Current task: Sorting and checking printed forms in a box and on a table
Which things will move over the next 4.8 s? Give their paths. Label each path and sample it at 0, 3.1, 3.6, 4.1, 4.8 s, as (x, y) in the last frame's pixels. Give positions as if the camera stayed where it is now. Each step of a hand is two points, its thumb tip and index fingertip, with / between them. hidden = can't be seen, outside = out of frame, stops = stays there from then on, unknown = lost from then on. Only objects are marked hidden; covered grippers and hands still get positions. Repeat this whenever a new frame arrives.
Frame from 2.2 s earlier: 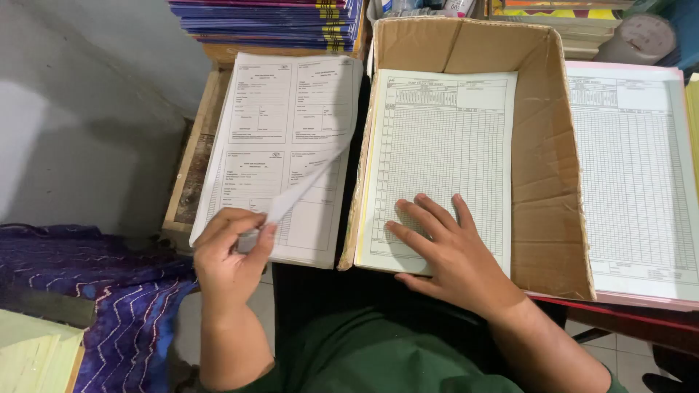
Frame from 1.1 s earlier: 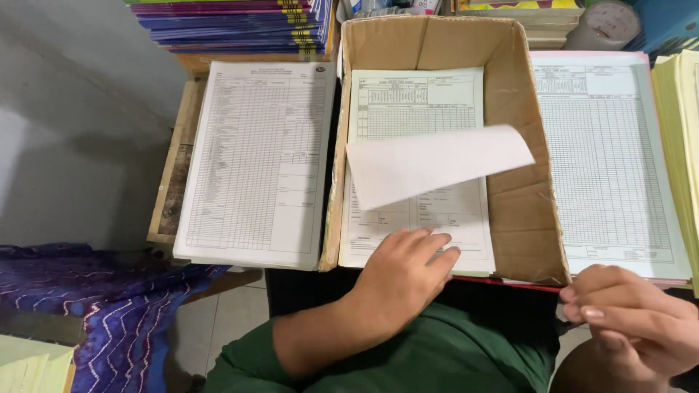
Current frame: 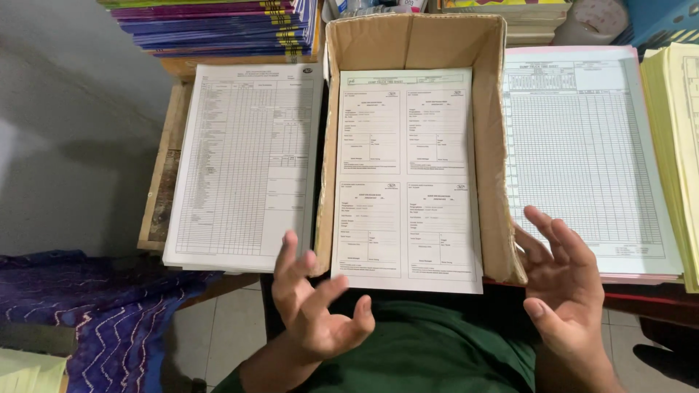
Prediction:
yellow grid form: (686, 147) hidden hidden (639, 195) (410, 169)
left hand: (367, 297)/(345, 281) (265, 275)/(260, 239) stops

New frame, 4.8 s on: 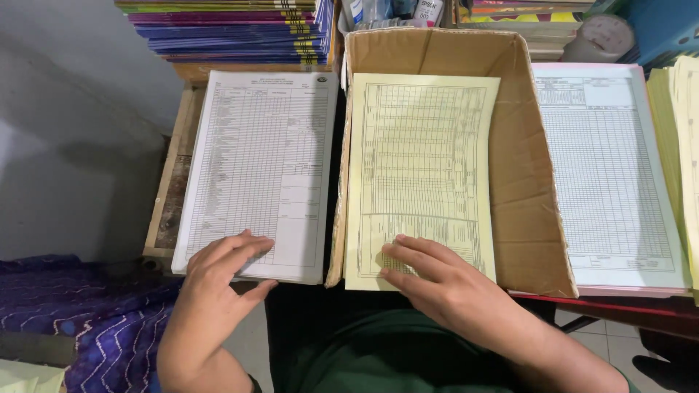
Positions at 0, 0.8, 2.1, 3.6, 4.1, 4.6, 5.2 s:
pale blue grid form: (598, 175) (598, 175) (598, 175) hidden (497, 184) (418, 186) (416, 179)
white checklist form: (260, 170) (260, 170) (260, 170) (261, 164) (259, 163) (250, 148) (206, 189)
left hand: (274, 285)/(271, 245) (273, 284)/(270, 243) (257, 286)/(257, 245) (248, 261)/(256, 246) (259, 253)/(262, 243) (201, 241)/(192, 241) (163, 279)/(147, 276)
right hand: (401, 291)/(383, 270) (401, 293)/(378, 263) (593, 298)/(582, 275) unknown

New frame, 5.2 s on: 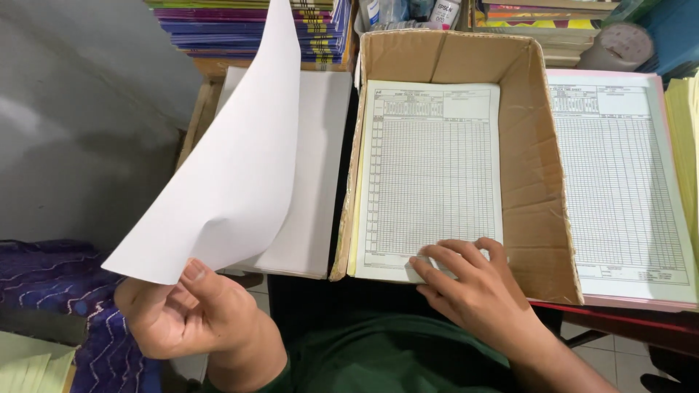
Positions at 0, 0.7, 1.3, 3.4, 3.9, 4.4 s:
pale blue grid form: (430, 178) (447, 164) (447, 164) hidden hidden hidden
white checklist form: (224, 180) (362, 194) (425, 193) (302, 170) (268, 168) (268, 168)
left hand: (180, 264)/(166, 261) (375, 314)/(381, 312) (464, 310)/(466, 304) (313, 288)/(317, 245) (188, 370)/(220, 342) (140, 263)/(141, 245)
right hand: (419, 283)/(415, 264) (445, 281)/(431, 274) outside unknown

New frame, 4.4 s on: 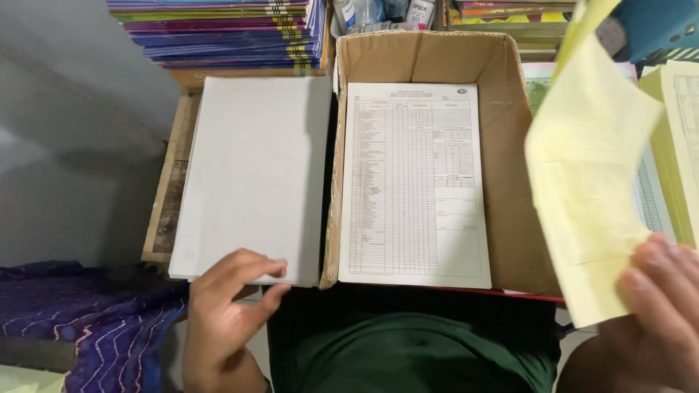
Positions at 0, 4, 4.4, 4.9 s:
yellow form with emblem: (590, 175) (519, 195) stops
pale blue grid form: (649, 196) (649, 196) (649, 196) (670, 189)
left hand: (287, 285)/(285, 266) (576, 367)/(586, 315) outside/(446, 362) (381, 288)/(379, 273)
right hand: (609, 297)/(629, 276) outside (691, 318)/(681, 285) outside

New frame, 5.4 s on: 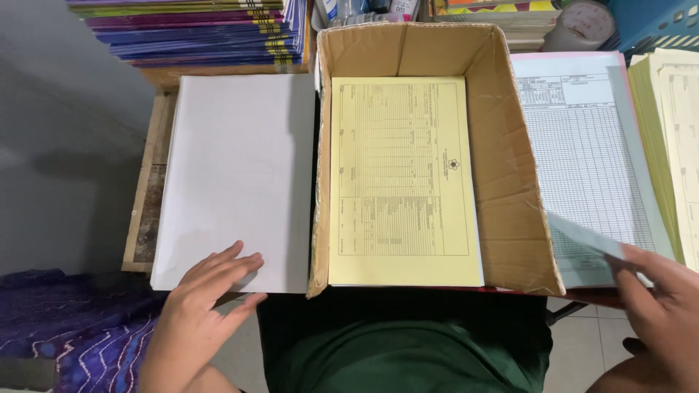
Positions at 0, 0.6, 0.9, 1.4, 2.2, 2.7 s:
pale blue grid form: (588, 169) (549, 151) (444, 157) (399, 188) (410, 112) (410, 112)
blank white sheet: (237, 178) (233, 172) (232, 170) (185, 183) (403, 207) (403, 186)
left hand: (262, 299)/(261, 266) (248, 272)/(245, 255) (246, 272)/(254, 253) (138, 258)/(130, 254) (433, 294)/(439, 278) (440, 303)/(453, 286)
right hand: (623, 266)/(604, 249) (588, 261)/(570, 259) (423, 279)/(412, 263) (385, 301)/(365, 277) (438, 382)/(424, 366) (501, 391)/(475, 377)

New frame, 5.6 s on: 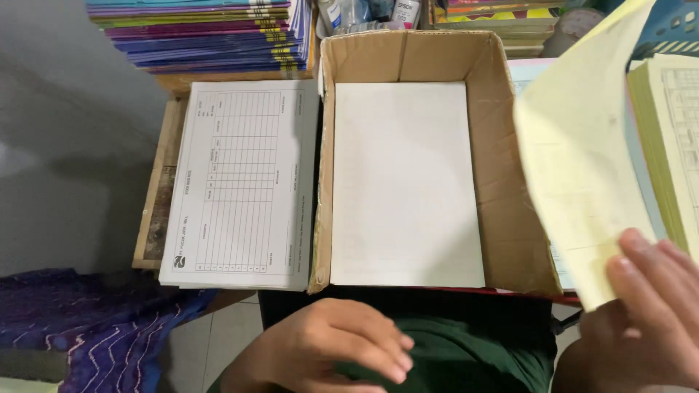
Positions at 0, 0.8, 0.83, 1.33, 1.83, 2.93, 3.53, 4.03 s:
yellow form with emblem: (584, 164) (397, 182) stops
pale blue grid form: (580, 167) (580, 167) (580, 167) (580, 167) (580, 167) (612, 140) (412, 203) (399, 177)
left hand: outside/(398, 378) (263, 266)/(249, 244) (263, 267)/(249, 243) (265, 263)/(253, 241) (239, 291)/(236, 248) (242, 292)/(240, 253) (236, 288)/(241, 259) (228, 275)/(224, 250)
right hand: (629, 286)/(615, 269) (384, 292)/(368, 274) (383, 295)/(367, 276) (392, 294)/(374, 257) (634, 336)/(612, 323) (629, 262)/(637, 265) (418, 289)/(395, 267) (397, 290)/(377, 266)

